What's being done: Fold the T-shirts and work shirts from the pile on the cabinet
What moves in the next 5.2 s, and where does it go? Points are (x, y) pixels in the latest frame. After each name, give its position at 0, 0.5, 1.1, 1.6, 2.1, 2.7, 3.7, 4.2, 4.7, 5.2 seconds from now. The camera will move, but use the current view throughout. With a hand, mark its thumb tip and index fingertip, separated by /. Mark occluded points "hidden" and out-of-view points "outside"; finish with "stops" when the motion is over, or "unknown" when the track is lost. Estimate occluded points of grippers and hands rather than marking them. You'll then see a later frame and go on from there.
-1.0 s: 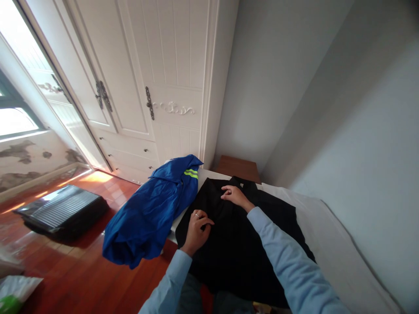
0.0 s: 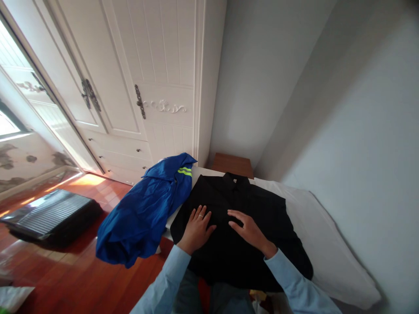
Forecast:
black shirt: (234, 234) (234, 234) (234, 234) (234, 234) (234, 234) (234, 234) (235, 230) (236, 237) (235, 262) (235, 248)
left hand: (213, 227)/(211, 214) (231, 222)/(232, 212) (233, 199)/(235, 197) (219, 211)/(218, 200) (220, 210)/(217, 200) (221, 210)/(217, 200) (180, 255)/(177, 249) (187, 259)/(183, 259) (166, 270)/(164, 275) (172, 294)/(170, 287)
right hand: (230, 221)/(227, 215) (240, 241)/(236, 241) (230, 262)/(225, 265) (236, 244)/(231, 227) (247, 214)/(244, 216) (239, 257)/(235, 261) (276, 290)/(279, 279) (289, 313)/(288, 297) outside/(286, 306) outside

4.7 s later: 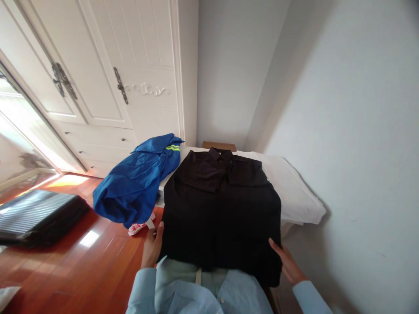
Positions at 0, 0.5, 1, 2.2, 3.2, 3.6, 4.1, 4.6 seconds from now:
black shirt: (221, 209) (221, 203) (220, 203) (231, 164) (225, 172) (224, 177) stops
left hand: (162, 222)/(161, 230) (169, 240)/(167, 240) (177, 226)/(174, 228) (171, 137)/(171, 135) (217, 153)/(214, 148) (216, 158)/(212, 151) (218, 158)/(214, 153) (216, 156)/(211, 150)
right hand: (270, 237)/(263, 236) (264, 253)/(260, 251) (267, 255)/(266, 249) (300, 152)/(296, 154) (232, 153)/(231, 148) (237, 159)/(237, 156) stops

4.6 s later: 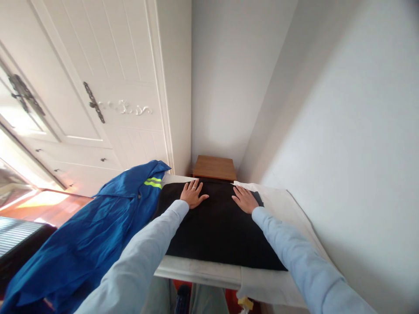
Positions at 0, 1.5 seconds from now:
black shirt: (215, 224) (206, 225)
left hand: (208, 195)/(202, 183) (142, 252)/(139, 252)
right hand: (233, 196)/(234, 188) (198, 305)/(200, 280)

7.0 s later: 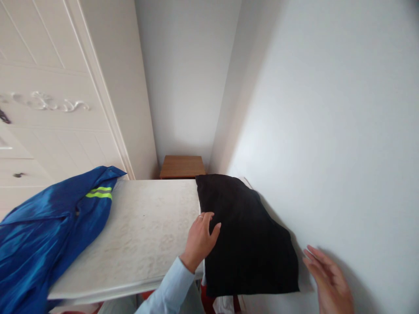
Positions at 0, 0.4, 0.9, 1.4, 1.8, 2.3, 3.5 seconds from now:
black shirt: (245, 237) (239, 229) (231, 212) (237, 217) (240, 220) (239, 225) (239, 225)
left hand: (220, 225)/(217, 217) (230, 220)/(231, 208) (230, 219)/(228, 207) (230, 220)/(229, 208) (230, 221)/(229, 207) (230, 221)/(229, 208) (169, 214)/(171, 203)
right hand: (302, 257)/(306, 249) (237, 184)/(238, 182) (216, 177)/(218, 175) (234, 184)/(233, 182) (236, 173)/(237, 173) (222, 181)/(222, 178) (223, 178)/(225, 177)

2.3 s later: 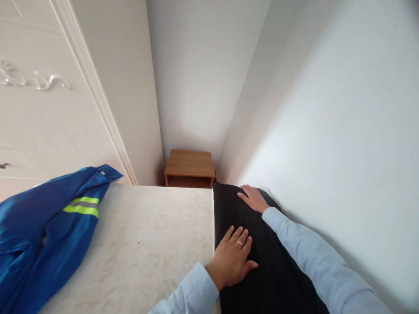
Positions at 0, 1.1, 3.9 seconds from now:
blue work shirt with reflective stripes: (43, 237) (43, 237) (167, 275)
left hand: (259, 267)/(253, 239) (173, 266)/(177, 243) unknown
right hand: (239, 193)/(240, 187) (243, 191)/(244, 188) (186, 310)/(205, 274)

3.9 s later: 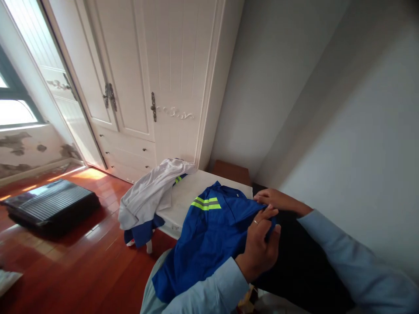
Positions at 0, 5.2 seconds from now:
blue work shirt with reflective stripes: (209, 237) (231, 224)
left hand: (278, 229)/(282, 232) (165, 155)/(164, 151)
right hand: (250, 197)/(254, 203) (305, 207)/(311, 205)

